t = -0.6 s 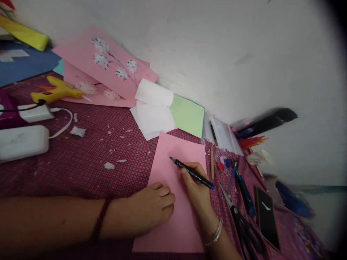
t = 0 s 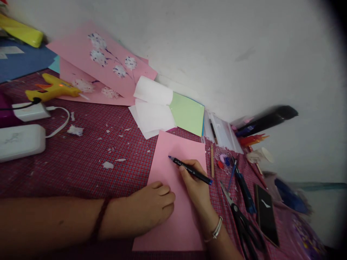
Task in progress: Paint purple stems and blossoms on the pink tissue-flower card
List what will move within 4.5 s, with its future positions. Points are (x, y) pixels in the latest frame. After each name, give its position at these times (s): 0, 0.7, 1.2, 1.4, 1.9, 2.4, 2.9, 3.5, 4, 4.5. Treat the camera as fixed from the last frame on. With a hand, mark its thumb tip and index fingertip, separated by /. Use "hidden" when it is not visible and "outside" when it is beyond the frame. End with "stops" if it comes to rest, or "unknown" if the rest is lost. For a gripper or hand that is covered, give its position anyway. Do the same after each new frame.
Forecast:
black brush pen with purple tip: (191, 170) (207, 181) (220, 191) (217, 190) (215, 193) (212, 194) (211, 194) (240, 193) (226, 186) (224, 187)
left hand: (165, 214)/(167, 210) (167, 217)/(167, 209) (166, 212)/(169, 209) (165, 209)/(170, 209) (162, 249)/(171, 243) (165, 245)/(170, 241) (165, 245)/(170, 240) (163, 242)/(170, 238) (163, 240)/(169, 239) (164, 253)/(162, 245)

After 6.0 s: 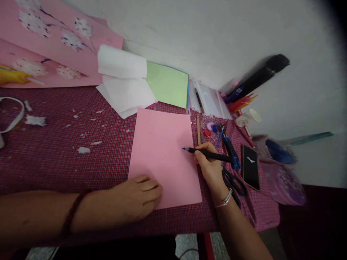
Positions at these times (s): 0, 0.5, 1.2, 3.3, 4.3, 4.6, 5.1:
black brush pen with purple tip: (208, 154) (208, 153) (192, 169) hidden (189, 91) stops
left hand: (151, 203)/(158, 202) (151, 203)/(158, 202) (143, 161)/(147, 161) (146, 157)/(150, 151) (138, 140)/(140, 124) (132, 131)/(133, 122) (136, 141)/(140, 129)
right hand: (196, 152)/(197, 151) (196, 150)/(197, 150) (180, 171)/(176, 167) unknown

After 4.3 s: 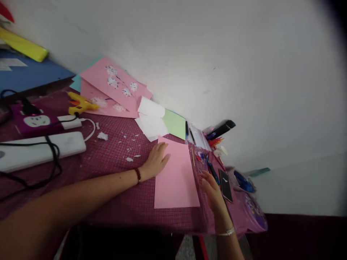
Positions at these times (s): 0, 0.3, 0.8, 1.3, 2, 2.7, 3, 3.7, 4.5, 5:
white tissue paper roll: (152, 108) (152, 108) (152, 108) (152, 108) (152, 108) (152, 108) (152, 108) (152, 108) (153, 108) (160, 111)
white tissue sheet: (153, 126) (153, 126) (153, 126) (153, 126) (159, 126) (165, 117) (173, 149) (183, 152) stops
white tissue sheet: (145, 133) (145, 133) (145, 133) (145, 133) (145, 133) (145, 133) (145, 133) (158, 120) (148, 145) (148, 145)
left hand: (167, 155)/(168, 145) (162, 149)/(162, 144) (165, 155)/(167, 148) (155, 138)/(157, 133) (147, 124)/(146, 123) (150, 106)/(147, 108) (154, 157)/(150, 155) (157, 120)/(155, 122) (156, 104)/(158, 101) unknown

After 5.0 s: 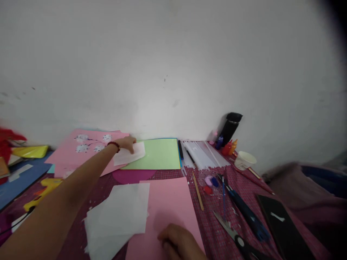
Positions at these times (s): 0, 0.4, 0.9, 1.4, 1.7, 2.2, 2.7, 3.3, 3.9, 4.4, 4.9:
white tissue paper roll: (136, 152) (140, 154) (147, 258) (155, 186) (159, 203) (161, 210) (166, 211) (147, 225) (107, 225) (103, 244) outside
right hand: (169, 245)/(159, 239) (167, 239)/(159, 233) (172, 224)/(145, 237) (168, 216)/(165, 194) (170, 206)/(169, 193) (168, 216)/(160, 205) unknown

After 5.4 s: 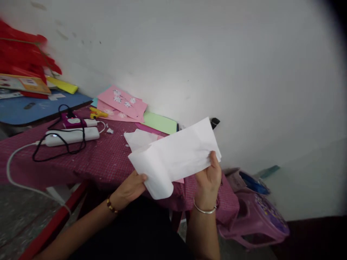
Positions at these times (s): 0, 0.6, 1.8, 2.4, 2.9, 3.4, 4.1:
white tissue paper roll: (152, 172) (157, 173) (132, 160) (133, 158) (126, 151) (121, 152) (139, 166)
white tissue sheet: hidden hidden hidden hidden (192, 164) (182, 157) (174, 168)
left hand: (148, 175)/(152, 160) (154, 172)/(155, 158) (138, 161)/(136, 153) (138, 159)/(135, 153) (133, 148)/(130, 140) (119, 148)/(124, 146) unknown

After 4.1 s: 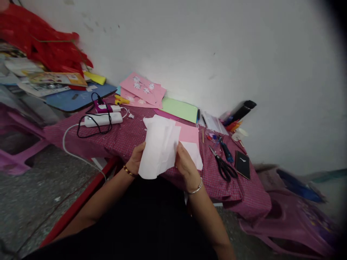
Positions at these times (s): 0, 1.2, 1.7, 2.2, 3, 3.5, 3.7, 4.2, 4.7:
white tissue paper roll: (154, 147) (167, 170) (169, 122) (170, 100) stops
white tissue sheet: (192, 155) (192, 155) (192, 155) (192, 155) (192, 155) (184, 156) (178, 148) (171, 126) (160, 118)
white tissue sheet: hidden hidden (203, 136) (201, 138) (192, 121) (156, 110) (157, 110) (159, 118) (170, 128)

